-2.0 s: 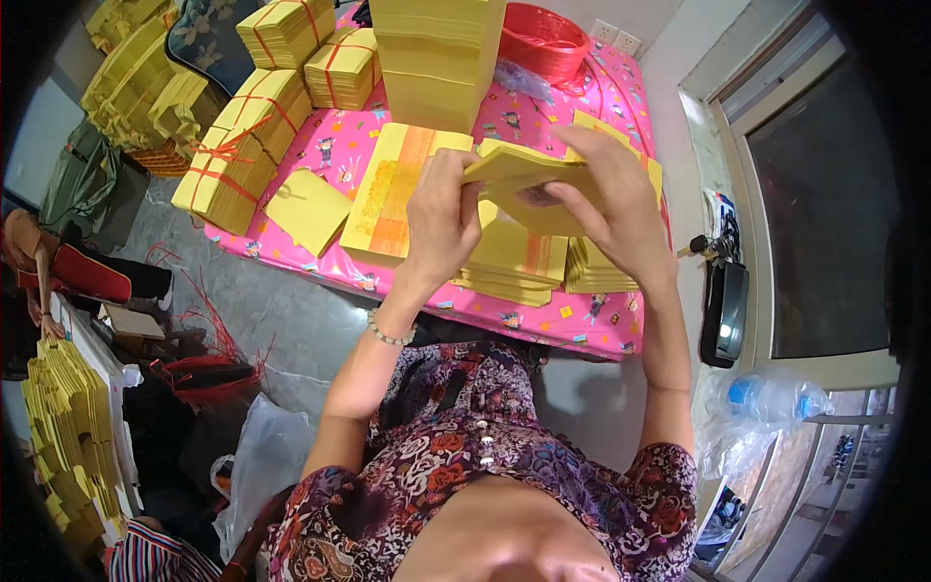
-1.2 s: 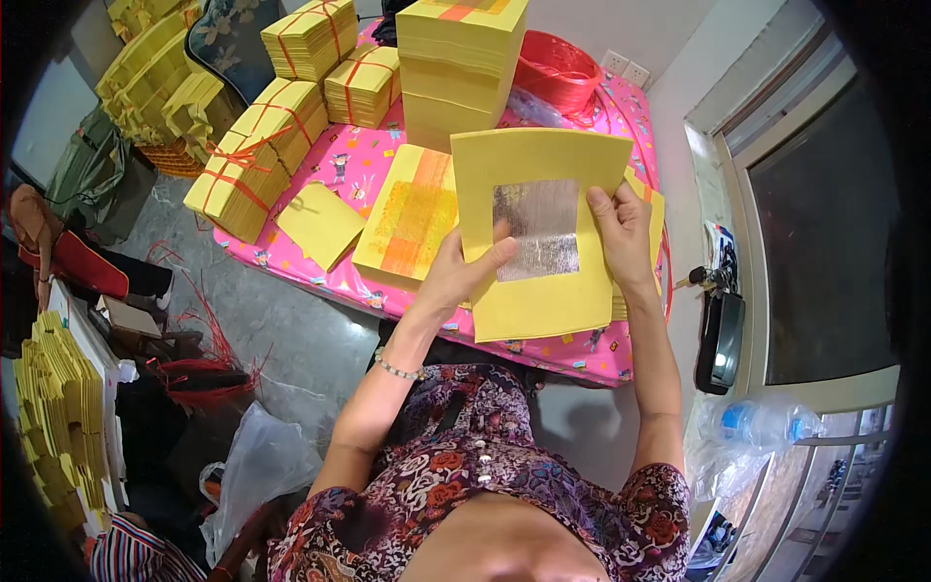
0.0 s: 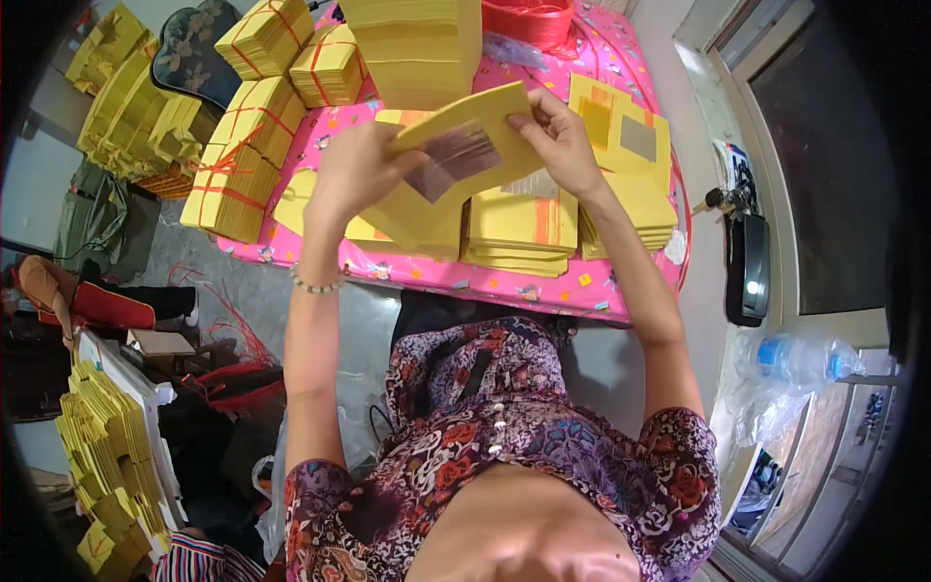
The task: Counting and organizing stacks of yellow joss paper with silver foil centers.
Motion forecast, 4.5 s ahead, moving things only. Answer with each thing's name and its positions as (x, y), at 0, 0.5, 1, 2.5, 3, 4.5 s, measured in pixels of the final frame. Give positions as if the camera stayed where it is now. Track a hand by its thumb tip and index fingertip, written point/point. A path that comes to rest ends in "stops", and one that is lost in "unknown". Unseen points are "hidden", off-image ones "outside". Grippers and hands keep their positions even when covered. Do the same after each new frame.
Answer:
thin stack of yellow joss paper with silver foil: (451, 162) (455, 149) (452, 144) (441, 136) (443, 167) (484, 209)
left hand: (419, 160)/(400, 156) (397, 167)/(381, 141) (402, 166)/(400, 156) (410, 135)/(415, 101) (404, 159)/(405, 143) (451, 205)/(454, 191)
right hand: (516, 122)/(510, 113) (526, 142)/(526, 138) (519, 147)/(516, 130) (506, 123)/(501, 102) (496, 156)/(500, 128) (530, 194)/(518, 180)

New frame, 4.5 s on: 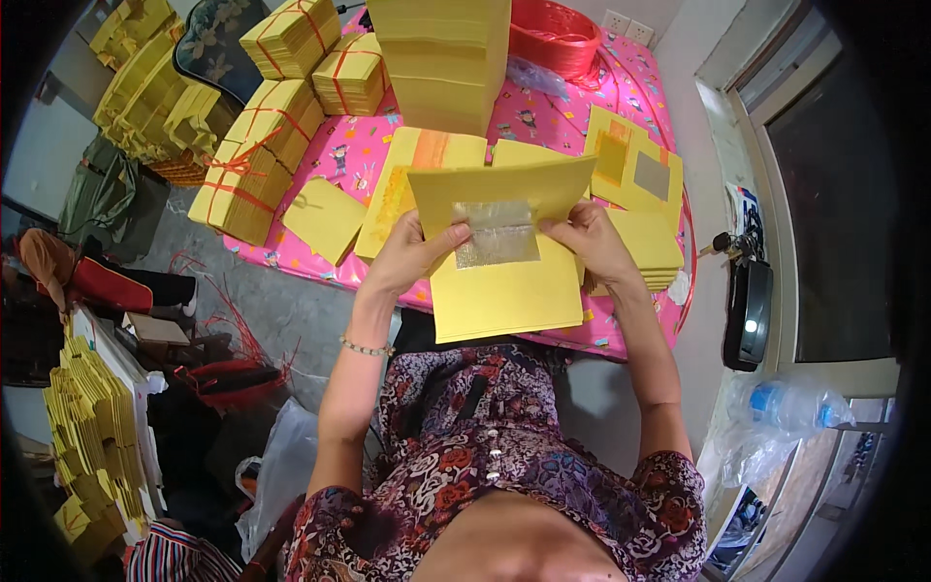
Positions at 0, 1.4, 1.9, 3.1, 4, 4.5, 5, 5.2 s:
thin stack of yellow joss paper with silver foil: (498, 237) (509, 214) (532, 213) (534, 188) (531, 190) (552, 187) (549, 211) (551, 217)
left hand: (465, 231)/(470, 216) (500, 227)/(494, 191) (522, 214)/(515, 177) (510, 186)/(515, 183) (477, 183)/(478, 169) (521, 200)/(514, 178) (523, 204)/(521, 194) (527, 212)/(525, 193)
right hand: (544, 226)/(534, 211) (544, 206)/(536, 188) (564, 219)/(569, 197) (558, 174)/(550, 157) (573, 213)/(580, 187) (601, 202)/(604, 180) (588, 209)/(595, 182) (579, 217)/(580, 193)

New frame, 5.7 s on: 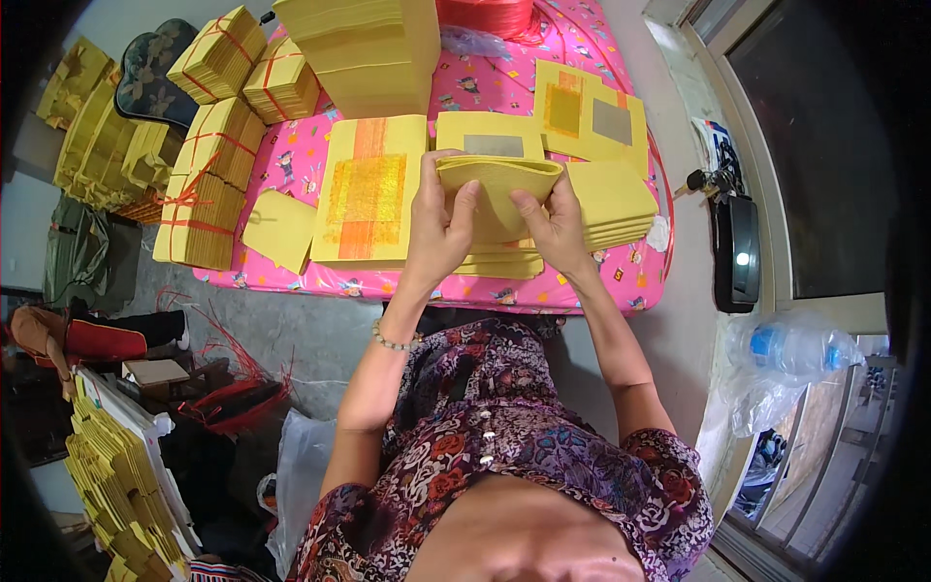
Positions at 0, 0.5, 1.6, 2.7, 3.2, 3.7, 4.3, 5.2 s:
thin stack of yellow joss paper with silver foil: (498, 191) (494, 192) (519, 134) (505, 128) (475, 154) (480, 169) (480, 169) (503, 170)
left hand: (478, 185)/(468, 160) (468, 179)/(454, 159) (471, 180)/(432, 142) (425, 176)/(436, 153) (410, 175)/(398, 147) (421, 186)/(391, 159) (428, 180)/(399, 159) (448, 173)/(424, 152)
right hand: (516, 191)/(523, 163) (527, 184)/(539, 149) (597, 151)/(597, 143) (556, 135)/(551, 122) (549, 167)/(550, 145) (544, 187)/(540, 167) (532, 188)/(530, 166) (527, 139)/(523, 125)

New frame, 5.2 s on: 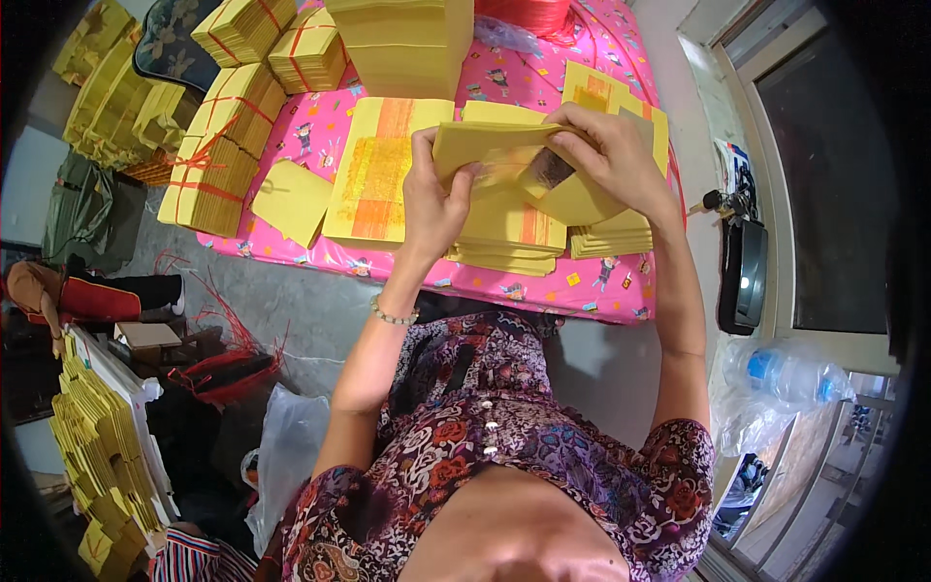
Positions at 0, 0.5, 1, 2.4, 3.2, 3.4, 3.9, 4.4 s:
thin stack of yellow joss paper with silver foil: (531, 166) (545, 156) (554, 171) (517, 206) (519, 209) (495, 207) (501, 206) (517, 203)
left hand: (474, 162)/(452, 138) (476, 155)/(463, 144) (485, 144)/(473, 120) (464, 173)/(464, 143) (461, 178)/(463, 157) (477, 188)/(473, 159) (464, 178)/(482, 161) (505, 203)/(493, 167)
right hand: (559, 139)/(556, 124) (588, 115)/(587, 118) (599, 133)/(594, 130) (547, 155)/(533, 153) (541, 207)/(522, 193) (521, 217)/(509, 172) (515, 216)/(512, 182) (530, 224)/(537, 186)

